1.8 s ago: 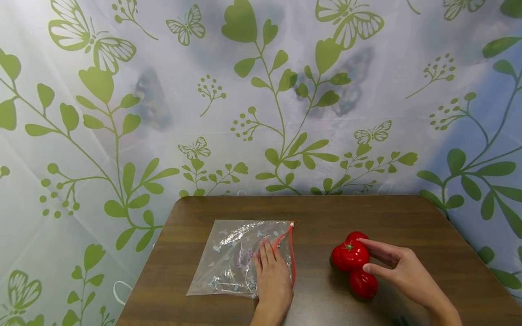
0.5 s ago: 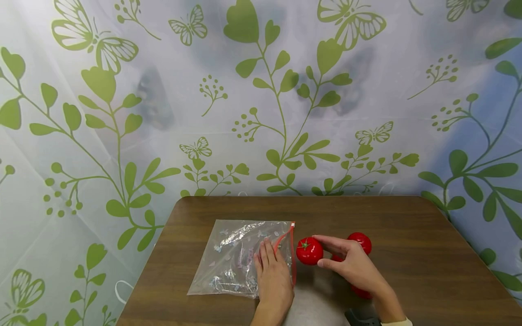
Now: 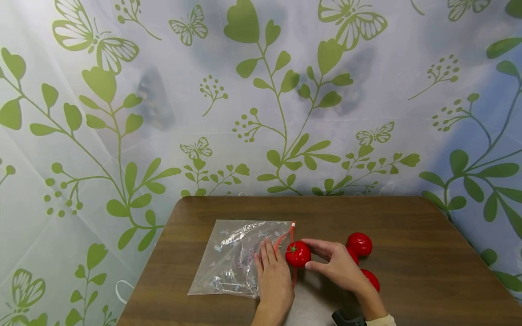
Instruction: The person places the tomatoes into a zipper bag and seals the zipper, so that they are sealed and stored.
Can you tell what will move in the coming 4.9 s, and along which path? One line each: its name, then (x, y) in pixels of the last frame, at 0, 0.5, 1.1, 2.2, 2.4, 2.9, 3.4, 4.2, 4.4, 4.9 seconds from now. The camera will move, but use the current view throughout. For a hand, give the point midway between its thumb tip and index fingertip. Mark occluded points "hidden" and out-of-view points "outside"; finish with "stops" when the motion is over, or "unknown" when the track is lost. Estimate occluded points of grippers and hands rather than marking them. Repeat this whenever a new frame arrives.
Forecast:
red tomato with green stem: (298, 254) (293, 257) (291, 259) (283, 261) (284, 261) (282, 261) (280, 260) (278, 260) hidden hidden
right hand: (307, 254) (301, 257) (300, 259) (290, 263) (290, 263) (288, 263) (286, 262) stops

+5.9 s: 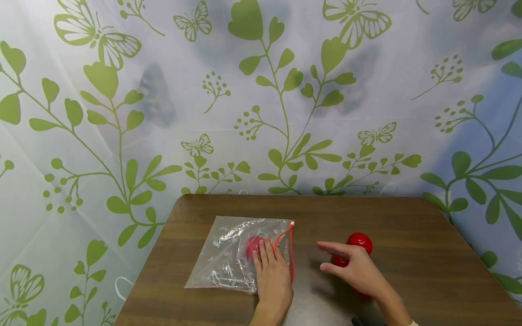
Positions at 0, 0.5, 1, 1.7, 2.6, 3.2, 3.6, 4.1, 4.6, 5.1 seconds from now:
glossy red tomato: (364, 287) (364, 287) (364, 287) (364, 287) (365, 285) (365, 284) (359, 280) (342, 273) (319, 264) (300, 264)
right hand: (323, 257) (349, 258) (368, 266) (382, 277) (378, 285) (378, 284) (370, 280) (353, 272) (328, 265) (309, 264)

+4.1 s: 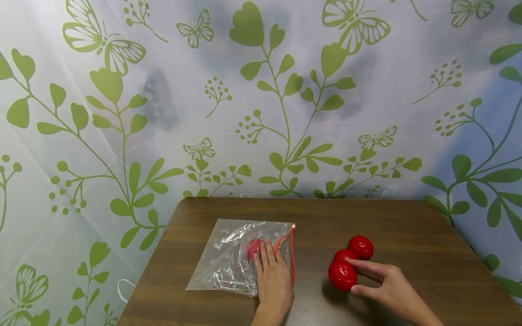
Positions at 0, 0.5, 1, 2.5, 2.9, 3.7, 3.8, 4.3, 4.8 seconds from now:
glossy red tomato: (343, 275) (319, 267) (300, 266) (283, 265) hidden hidden hidden hidden hidden
right hand: (353, 275) (329, 268) (309, 267) (289, 267) (286, 266) stops

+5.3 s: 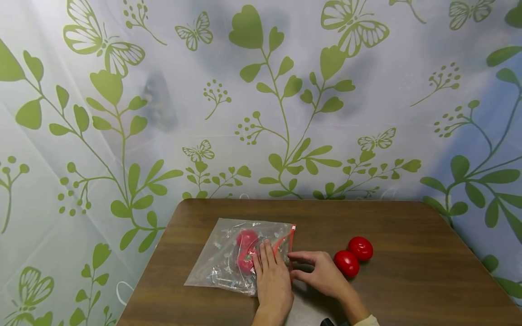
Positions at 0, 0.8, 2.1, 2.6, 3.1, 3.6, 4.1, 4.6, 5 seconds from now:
right hand: (293, 265) (331, 261) (386, 257) (393, 255) (387, 254) (377, 250) (372, 250) (371, 249) (377, 248)

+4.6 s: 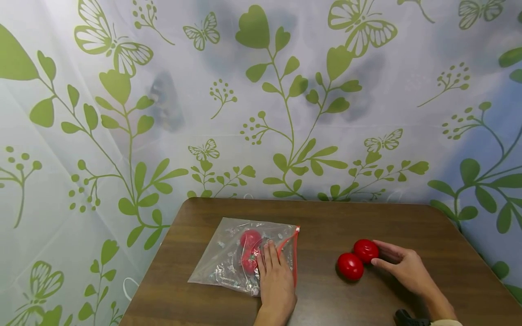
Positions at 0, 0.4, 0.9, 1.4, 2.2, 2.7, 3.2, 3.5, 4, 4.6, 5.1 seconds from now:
glossy red tomato: (365, 251) (372, 250) (369, 250) (354, 253) (325, 255) (313, 255) (302, 254) (296, 255) (293, 252) (289, 249) (286, 247)
right hand: (376, 251) (382, 250) (379, 251) (365, 253) (336, 256) (322, 255) (310, 255) (304, 255) (300, 252) (296, 249) (293, 248)

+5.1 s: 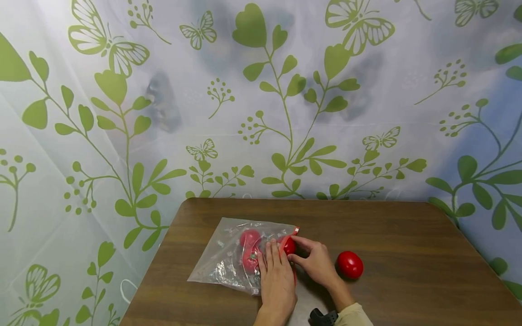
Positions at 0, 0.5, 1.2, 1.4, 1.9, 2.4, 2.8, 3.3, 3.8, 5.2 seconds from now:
glossy red tomato: (285, 246) (282, 246) (273, 247) stops
right hand: (293, 247) (292, 247) (284, 247) (282, 248) (284, 247) (291, 248) (302, 251) (321, 249) (340, 251) (368, 265)

